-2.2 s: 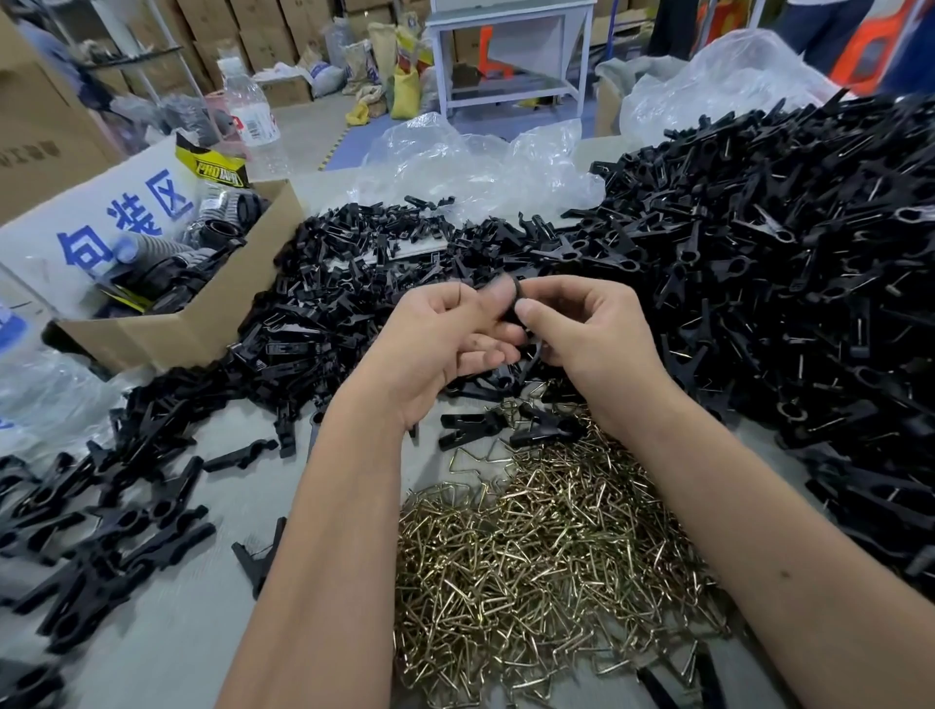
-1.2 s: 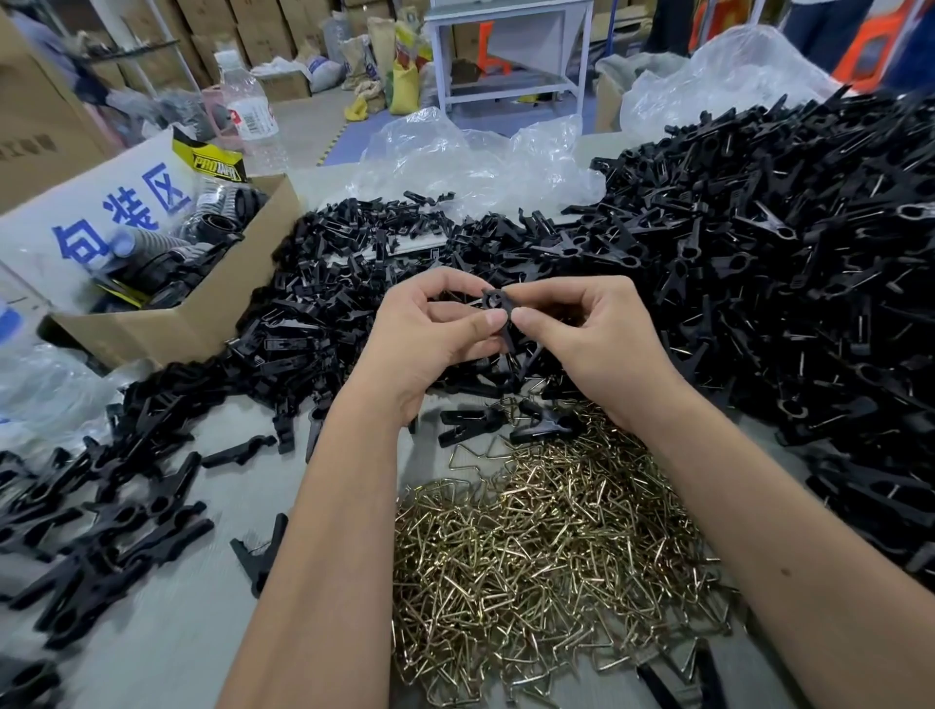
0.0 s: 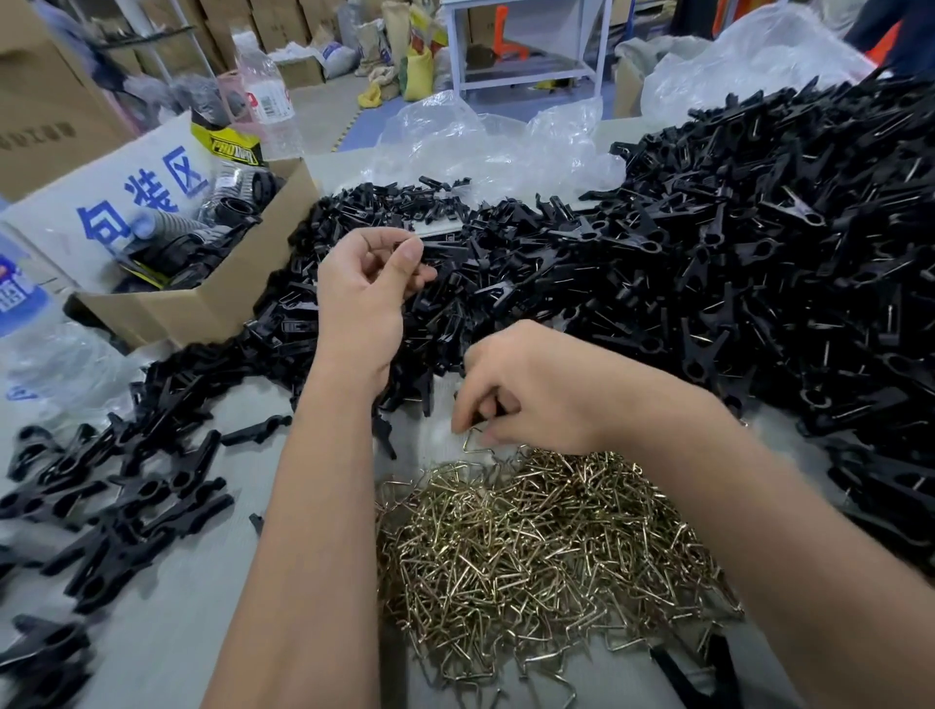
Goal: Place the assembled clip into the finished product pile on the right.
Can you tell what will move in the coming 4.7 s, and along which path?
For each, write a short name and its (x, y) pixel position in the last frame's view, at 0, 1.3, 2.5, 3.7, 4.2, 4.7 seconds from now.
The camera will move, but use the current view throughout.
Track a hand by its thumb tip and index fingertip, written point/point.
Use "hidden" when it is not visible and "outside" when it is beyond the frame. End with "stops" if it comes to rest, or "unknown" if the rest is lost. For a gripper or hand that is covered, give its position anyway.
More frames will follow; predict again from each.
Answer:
black plastic clip: (415, 275) (517, 294) (536, 278) hidden hidden hidden
black plastic clip half: hidden hidden hidden (449, 345) (462, 356) (446, 283)
black plastic clip half: hidden hidden hidden hidden (523, 304) (523, 284)
brass wire spring: (467, 437) (531, 293) hidden hidden hidden hidden
left hand: (412, 246)/(412, 244) (497, 306)/(498, 272) (518, 291)/(492, 260) (470, 355)/(473, 339) (467, 363)/(469, 341) (463, 280)/(460, 271)
right hand: (479, 442)/(452, 430) (530, 288)/(547, 286) (566, 243)/(527, 249) (456, 407)/(480, 384) (521, 323)/(523, 299) (510, 303)/(503, 289)

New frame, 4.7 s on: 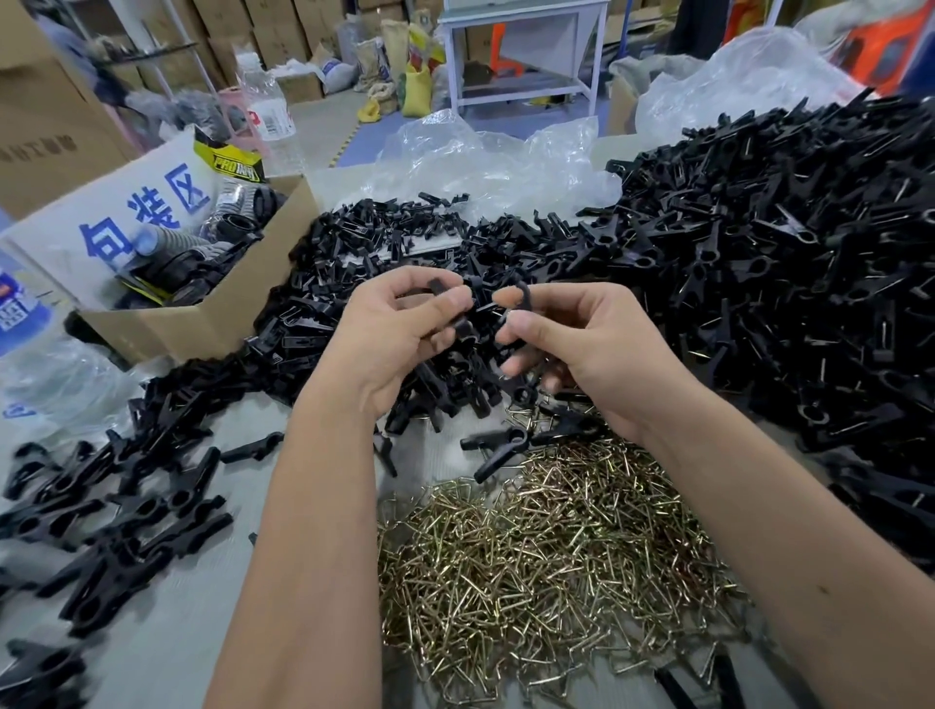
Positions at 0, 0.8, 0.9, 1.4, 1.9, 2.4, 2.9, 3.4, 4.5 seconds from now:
black plastic clip half: (447, 300) (525, 297) (512, 294) (505, 297) (512, 294) (514, 309) (513, 300) (495, 319) (461, 306)
black plastic clip half: (523, 301) (548, 283) (547, 285) (520, 294) (526, 292) (523, 302) (523, 297) (501, 306) (463, 294)
left hand: (464, 298)/(461, 288) (521, 314)/(525, 296) (510, 311)/(514, 291) (513, 318)/(497, 293) (519, 315)/(502, 289) (516, 330)/(503, 311) (518, 324)/(506, 299) (495, 326)/(486, 297) (453, 314)/(430, 294)
right hand: (511, 320)/(504, 306) (544, 285)/(541, 276) (549, 289)/(535, 276) (531, 301)/(527, 284) (542, 291)/(536, 275) (536, 298)/(529, 285) (537, 301)/(528, 290) (521, 304)/(540, 309) (516, 331)/(512, 316)

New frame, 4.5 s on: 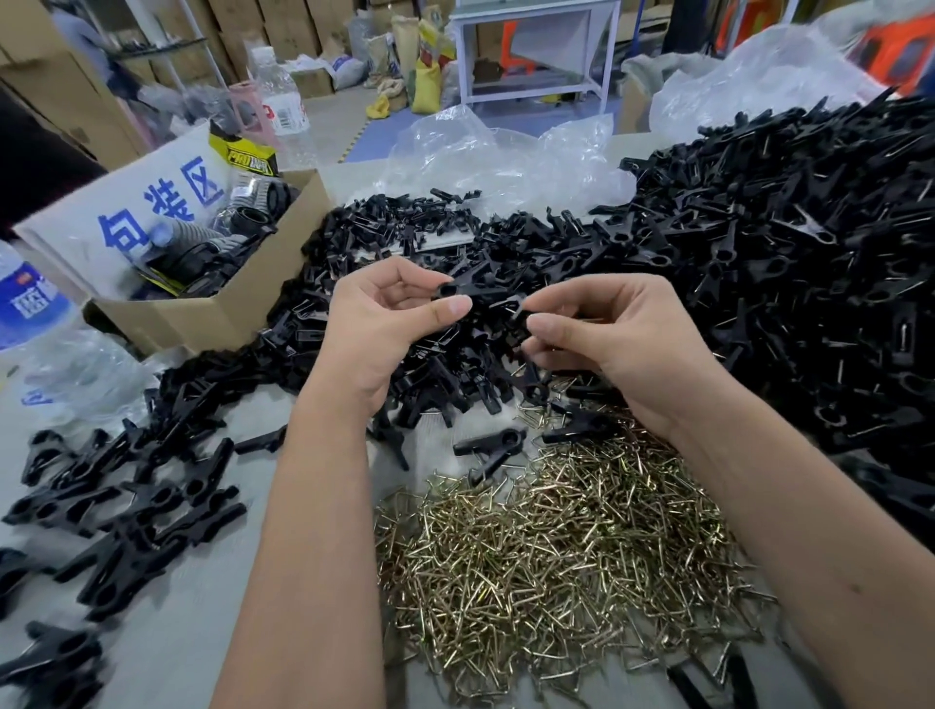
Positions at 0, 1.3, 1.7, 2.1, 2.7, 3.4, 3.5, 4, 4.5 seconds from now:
black plastic clip half: (476, 301) (503, 312) (508, 312) (521, 322) (530, 321) (527, 314) (522, 310) (524, 301) (535, 310)
black plastic clip half: (478, 289) (501, 294) (503, 294) (519, 306) (528, 305) (524, 298) (521, 294) (527, 284) (537, 290)
brass wire spring: (523, 311) (548, 299) (549, 310) (545, 304) (552, 305) (546, 304) (542, 301) (543, 291) (554, 295)
left hand: (468, 309)/(445, 289) (489, 329)/(473, 297) (499, 331)/(483, 293) (516, 344)/(503, 304) (528, 338)/(514, 303) (524, 329)/(511, 299) (517, 326)/(506, 295) (518, 322)/(512, 289) (537, 324)/(520, 297)
right hand: (531, 327)/(528, 312) (553, 311)/(556, 290) (552, 304)/(557, 302) (546, 306)/(555, 302) (555, 304)/(563, 301) (550, 288)/(551, 302) (544, 287)/(541, 300) (560, 287)/(507, 267) (562, 299)/(512, 277)

